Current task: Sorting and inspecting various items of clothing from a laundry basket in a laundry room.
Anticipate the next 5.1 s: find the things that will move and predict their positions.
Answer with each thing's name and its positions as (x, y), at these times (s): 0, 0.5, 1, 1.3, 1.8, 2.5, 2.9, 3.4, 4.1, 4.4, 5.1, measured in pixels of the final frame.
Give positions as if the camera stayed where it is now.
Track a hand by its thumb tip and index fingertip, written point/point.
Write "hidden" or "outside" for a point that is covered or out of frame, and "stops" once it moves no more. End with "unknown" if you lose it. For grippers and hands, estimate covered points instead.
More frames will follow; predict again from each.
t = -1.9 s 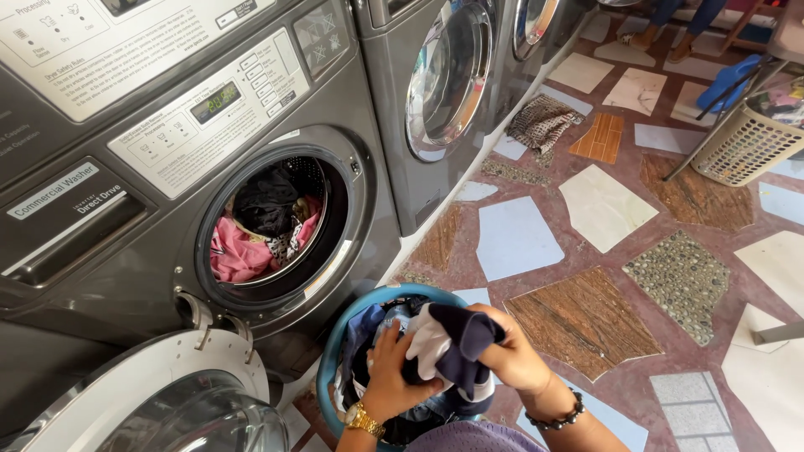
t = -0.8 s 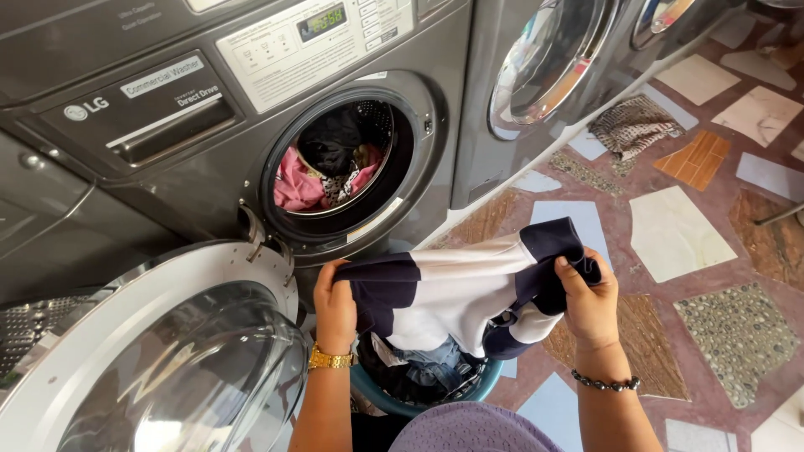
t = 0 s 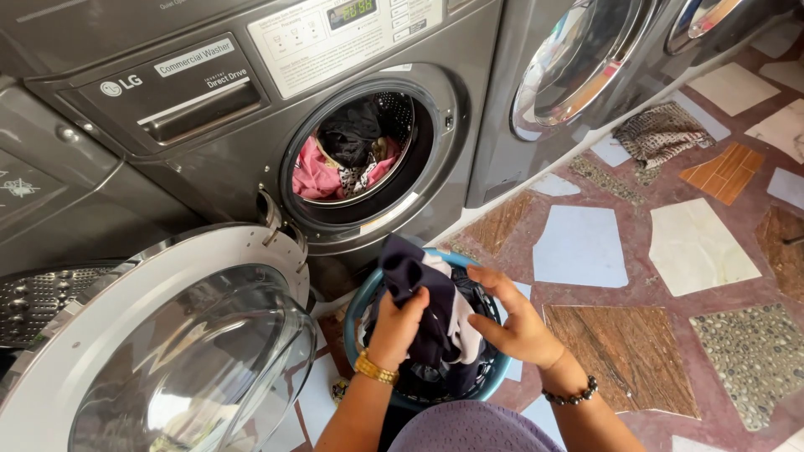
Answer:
white and navy shirt: (433, 311) (434, 288) (445, 274) (436, 274) (426, 294) (456, 312) (455, 303) (455, 287) (483, 301) (481, 281) (443, 311)
left hand: (424, 292)/(423, 292) (370, 257)/(365, 246) (377, 252)/(376, 244) (372, 249)/(378, 238) (375, 240)/(393, 244) (426, 293)/(411, 271) (389, 280)/(380, 267) (410, 281)/(394, 259) (429, 273)/(430, 270) (419, 262)/(426, 262) (446, 293)/(438, 270)
right hand: (472, 319)/(470, 276) (530, 267)/(523, 264) (554, 250)/(548, 246) (554, 253)/(552, 246) (452, 350)/(445, 337) (561, 271)/(530, 260) (538, 287)/(545, 279) (539, 284)/(540, 267) (594, 269)/(601, 259) (579, 276)/(583, 270) (459, 333)/(446, 326)

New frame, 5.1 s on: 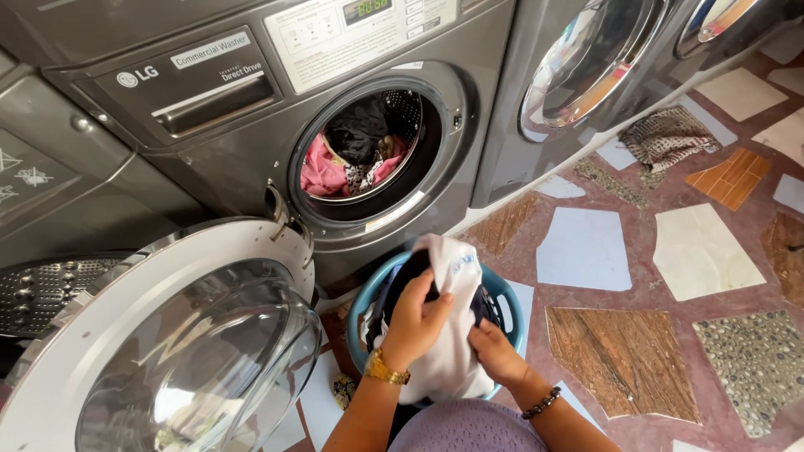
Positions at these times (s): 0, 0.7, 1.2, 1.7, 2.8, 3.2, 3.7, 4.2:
white and navy shirt: (447, 314) (531, 254) (513, 266) (452, 311) (475, 313) (467, 311) (421, 314) (445, 305)
left hand: (451, 296)/(442, 272) (419, 283)/(420, 280) (463, 311)/(469, 297) (412, 284)/(416, 306) (472, 342)/(439, 276) (434, 313)/(425, 277) (385, 303)/(389, 284) (384, 322)/(372, 298)
right hand: (463, 335)/(449, 329) (560, 264)/(553, 241) (510, 305)/(507, 287) (508, 320)/(517, 325) (508, 309)/(502, 304) (510, 307)/(511, 304) (468, 344)/(473, 296) (512, 296)/(507, 282)

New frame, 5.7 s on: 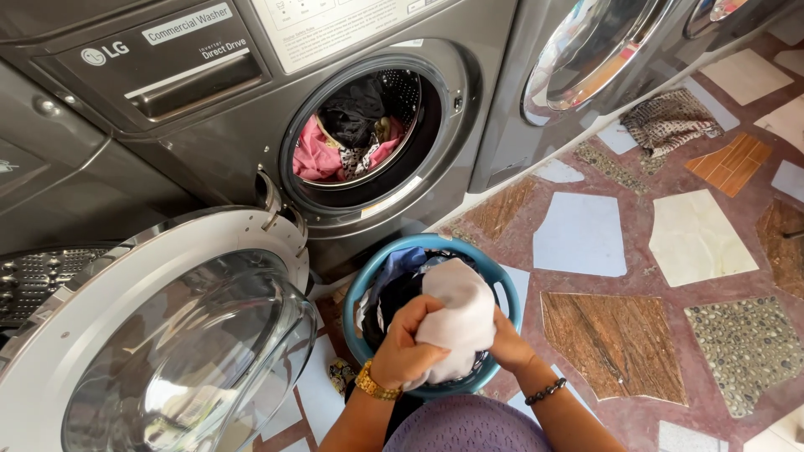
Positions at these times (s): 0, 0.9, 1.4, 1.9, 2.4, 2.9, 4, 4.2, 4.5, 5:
white and navy shirt: (455, 316) (502, 229) (448, 289) (406, 306) (455, 278) (487, 308) (468, 301) (463, 300) (457, 295) (387, 314)
left hand: (442, 348)/(445, 321) (403, 278)/(411, 257) (396, 289)/(411, 278) (400, 286)/(408, 281) (466, 308)/(448, 279) (481, 305)/(468, 272) (414, 304)/(394, 284) (397, 295)/(395, 282) (395, 288)/(392, 282) (333, 283)/(334, 273)
right hand: (464, 326)/(466, 297) (561, 233)/(533, 206) (488, 312)/(490, 289) (469, 337)/(468, 293) (493, 296)/(483, 271) (511, 301)/(503, 273) (523, 283)/(534, 277) (521, 280)/(534, 276) (514, 271)/(525, 264) (494, 299)/(495, 288)

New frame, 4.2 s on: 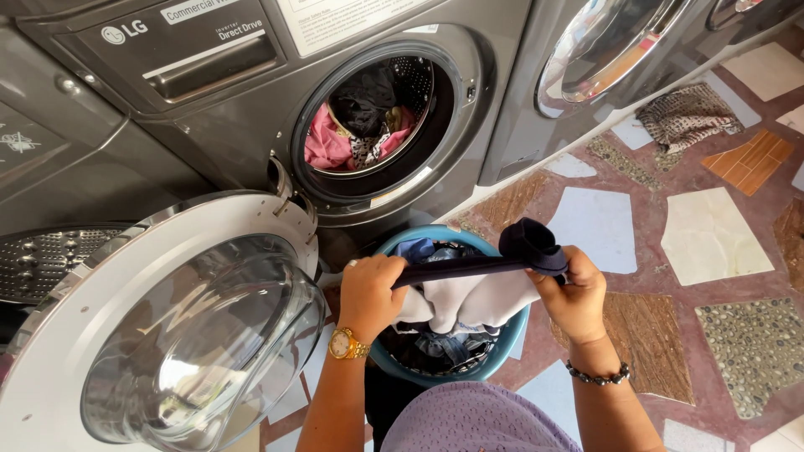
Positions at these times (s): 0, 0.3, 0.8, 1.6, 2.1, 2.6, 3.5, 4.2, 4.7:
white and navy shirt: (471, 286) (465, 281) (395, 297) (401, 299) (443, 288) (427, 301) (472, 266) (423, 290) (431, 304)
left hand: (405, 280)/(404, 267) (403, 273)/(400, 268) (342, 265)/(343, 255) (318, 319)/(314, 297) (444, 322)/(419, 275) (378, 289)/(389, 270) (333, 284)/(339, 270) (424, 296)/(429, 280) (379, 285)/(407, 269)
right hand: (530, 267)/(543, 263) (523, 258)/(535, 251) (502, 287)/(503, 276) (489, 280)/(476, 276) (459, 341)/(447, 318) (476, 314)/(466, 291) (605, 227)/(611, 219) (440, 328)/(436, 298) (437, 350)/(441, 309)

